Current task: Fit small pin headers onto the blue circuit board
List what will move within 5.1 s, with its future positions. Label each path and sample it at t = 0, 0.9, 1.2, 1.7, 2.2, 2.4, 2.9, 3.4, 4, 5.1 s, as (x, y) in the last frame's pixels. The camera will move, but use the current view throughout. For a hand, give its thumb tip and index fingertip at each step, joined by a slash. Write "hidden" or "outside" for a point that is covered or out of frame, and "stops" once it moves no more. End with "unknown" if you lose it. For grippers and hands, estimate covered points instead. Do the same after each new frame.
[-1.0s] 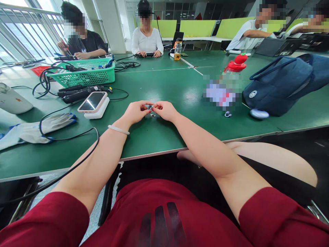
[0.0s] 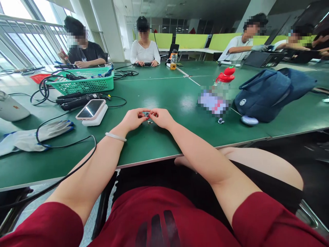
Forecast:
small blue circuit board: (146, 115) (146, 115) (147, 114) (146, 115) (144, 114) (138, 112) (135, 111) (141, 113) (141, 114) (144, 117)
left hand: (148, 118)/(151, 112) (150, 117)/(151, 112) (150, 120)/(152, 110) (149, 121)/(152, 111) (149, 116)/(151, 110) (144, 113)/(146, 110) (139, 111)/(141, 110) (145, 114)/(147, 111) (143, 115)/(145, 114) (146, 120)/(147, 116)

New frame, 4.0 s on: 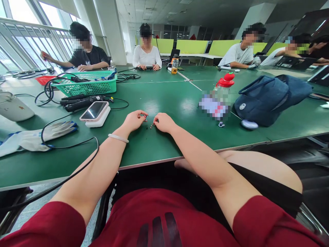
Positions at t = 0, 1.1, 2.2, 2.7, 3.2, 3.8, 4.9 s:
small blue circuit board: (143, 117) (146, 120) (146, 119) (150, 120) (149, 121) (146, 118) (148, 117)
left hand: (146, 117)/(148, 116) (148, 123)/(149, 118) (147, 122)/(147, 117) (150, 124)/(151, 120) (152, 124)/(152, 120) (147, 121)/(147, 117) (152, 120)/(150, 117)
right hand: (155, 122)/(154, 125) (153, 122)/(153, 125) (151, 128)/(150, 128) (151, 118)/(151, 121) (150, 119)/(152, 120) (149, 123)/(150, 123) (151, 118)/(150, 118)

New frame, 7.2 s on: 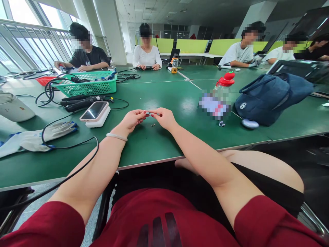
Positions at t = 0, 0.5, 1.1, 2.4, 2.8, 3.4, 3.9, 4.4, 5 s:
small blue circuit board: (148, 114) (148, 114) (149, 115) (149, 118) (149, 118) (151, 120) (150, 118) (149, 116) (149, 115)
small pin header: (153, 126) (153, 126) (152, 126) (155, 121) (155, 115) (153, 119) (152, 118) (151, 116) hidden
left hand: (149, 112)/(148, 113) (150, 113)/(149, 113) (151, 115)/(149, 114) (152, 121)/(151, 116) (152, 122)/(151, 117) (152, 124)/(153, 120) (153, 122)/(153, 117) (153, 120)/(152, 115) (151, 117)/(150, 113)
right hand: (151, 114)/(148, 112) (153, 127)/(152, 126) (151, 127)/(153, 127) (157, 119)/(156, 122) (157, 113)/(155, 116) (152, 115)/(149, 117) (153, 114)/(151, 117) (154, 114)/(152, 116) (152, 115)/(151, 113)

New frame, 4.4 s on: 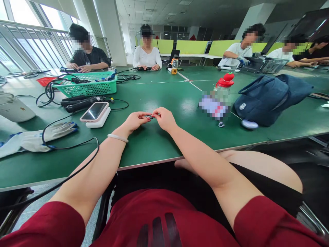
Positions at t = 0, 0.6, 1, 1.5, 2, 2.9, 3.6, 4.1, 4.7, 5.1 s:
left hand: (153, 120)/(152, 115) (151, 118)/(150, 114) (150, 117)/(151, 114) (152, 119)/(155, 115) (152, 119)/(153, 115) (121, 117)/(120, 114) (128, 113)/(128, 112) (146, 113)/(147, 112) (143, 116)/(147, 111) (150, 123)/(153, 115)
right hand: (154, 115)/(152, 117) (152, 116)/(151, 114) (149, 119)/(151, 119) (147, 122)/(152, 123) (147, 122)/(151, 122) (147, 120)/(152, 124) (148, 121)/(151, 124) (148, 127)/(149, 122) (152, 121)/(152, 123) (152, 120)/(150, 121)

